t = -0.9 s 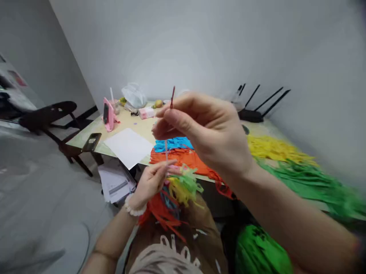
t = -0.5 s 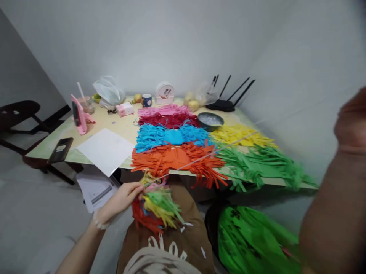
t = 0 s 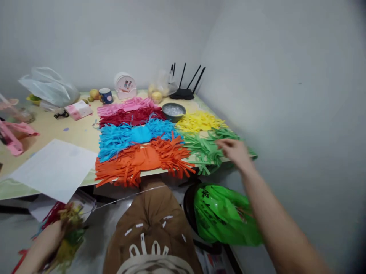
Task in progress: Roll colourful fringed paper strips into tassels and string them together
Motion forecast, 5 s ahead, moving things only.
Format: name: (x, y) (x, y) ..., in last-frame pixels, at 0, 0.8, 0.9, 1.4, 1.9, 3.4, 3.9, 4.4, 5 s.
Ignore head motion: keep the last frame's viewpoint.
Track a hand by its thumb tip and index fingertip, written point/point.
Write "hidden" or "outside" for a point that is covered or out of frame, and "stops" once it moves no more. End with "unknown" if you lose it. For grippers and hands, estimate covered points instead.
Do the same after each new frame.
multicoloured tassel bunch on white string: (62, 232) (141, 212) (140, 206) (152, 230) (141, 207) (88, 215) outside outside outside
left hand: (68, 223)/(69, 230) (130, 205)/(138, 206) (112, 202)/(122, 199) (87, 229)/(84, 242) (78, 210)/(84, 217) (92, 203)/(92, 206) outside (42, 255)/(41, 257) (54, 260)/(53, 253)
right hand: (216, 138)/(212, 147) (141, 199)/(139, 203) (152, 191)/(152, 197) (171, 205)/(174, 215) (163, 187)/(164, 192) (202, 192)/(203, 199) unknown

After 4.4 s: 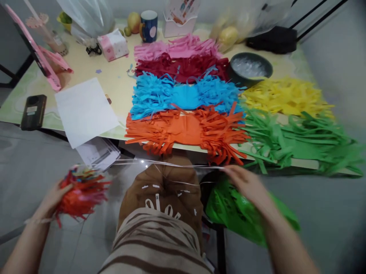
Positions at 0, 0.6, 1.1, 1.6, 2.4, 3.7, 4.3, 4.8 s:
multicoloured tassel bunch on white string: (83, 193) (86, 197) hidden hidden (167, 192) outside (122, 155) (114, 121)
left hand: (79, 179)/(78, 178) (88, 187)/(87, 181) unknown
right hand: (223, 165)/(218, 173) (167, 174)/(168, 177) (204, 113)/(220, 124) unknown

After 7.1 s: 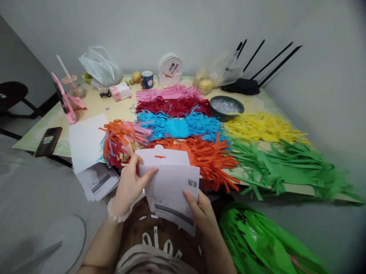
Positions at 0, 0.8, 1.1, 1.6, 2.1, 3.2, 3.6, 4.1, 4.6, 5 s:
white printed cardboard envelope: (170, 187) (167, 198) (169, 186) (168, 195) (168, 190) (170, 172) (181, 184) (173, 179) (172, 185) (169, 191)
left hand: (154, 168)/(143, 168) (149, 166)/(142, 153) (149, 165)/(142, 158) (150, 178)/(130, 182) (150, 165)/(150, 163) (149, 166)/(146, 178) (155, 188)/(149, 200) (150, 176)/(154, 175) (150, 174)/(147, 167) (149, 173)/(143, 174)
right hand: (184, 190)/(177, 186) (179, 182)/(177, 181) (180, 186)/(180, 191) (186, 191)/(171, 186) (181, 177)/(176, 181) (188, 182)/(191, 198) (202, 173)/(196, 170) (186, 174)/(201, 164) (197, 178)/(205, 173) (196, 179)/(201, 179)

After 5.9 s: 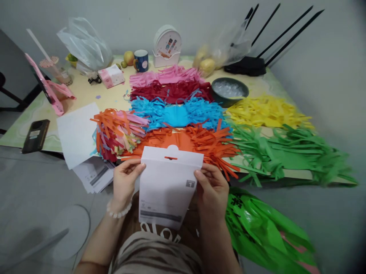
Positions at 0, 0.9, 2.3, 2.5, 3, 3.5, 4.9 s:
white printed cardboard envelope: (167, 186) (164, 197) (163, 205) (165, 206) (170, 204) (176, 181) (133, 188)
left hand: (146, 165)/(142, 162) (141, 163)/(151, 168) (162, 171)/(162, 169) (166, 167)/(166, 166) (168, 166)/(172, 167) (204, 251)/(220, 254) (139, 164)/(136, 169)
right hand: (195, 171)/(198, 168) (190, 169)/(181, 172) (175, 174)/(168, 177) (178, 172)/(169, 174) (186, 171)/(178, 173) (203, 164)/(196, 164) (161, 176)/(158, 164)

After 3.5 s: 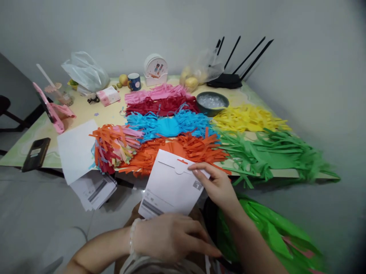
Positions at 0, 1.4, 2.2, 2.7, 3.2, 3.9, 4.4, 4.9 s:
white printed cardboard envelope: (172, 188) (131, 197) (132, 199) (132, 200) (138, 201) (137, 200) (140, 206) (137, 206)
left hand: (201, 257)/(217, 259) (136, 174)/(133, 179) (139, 175)/(136, 184) (140, 176)/(136, 187) (142, 173)/(140, 182) (143, 175)/(140, 184) (152, 182)/(149, 187) (146, 184)/(147, 186)
right hand: (194, 170)/(188, 171) (157, 184)/(154, 173) (161, 183)/(159, 181) (163, 182)/(160, 180) (159, 187)/(161, 186) (161, 186)/(162, 184) (155, 194)/(156, 198) (161, 197)/(161, 205)

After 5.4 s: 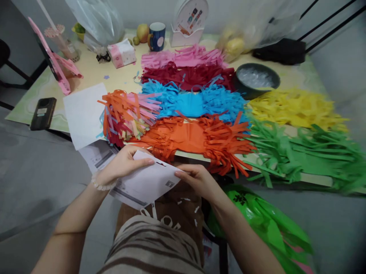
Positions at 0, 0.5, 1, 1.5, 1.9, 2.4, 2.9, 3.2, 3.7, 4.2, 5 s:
white printed cardboard envelope: (143, 183) (134, 190) (78, 188) (75, 176) (78, 178) (77, 181) stops
glossy white sheet: (85, 114) (85, 114) (82, 124) (88, 123) (90, 122) stops
left hand: (155, 161)/(156, 163) (134, 180)/(139, 176) (86, 169)/(90, 172) (91, 160)/(94, 162) (96, 159)/(98, 162) stops
right hand: (174, 172)/(171, 179) (154, 178)/(147, 182) (92, 139)/(83, 137) (102, 140)/(95, 134) (114, 136)/(108, 130) (105, 140)/(97, 138) (110, 137)/(102, 134) (109, 138)/(101, 136) (112, 133)/(103, 128) (113, 129)/(104, 126) (113, 129)/(103, 127)

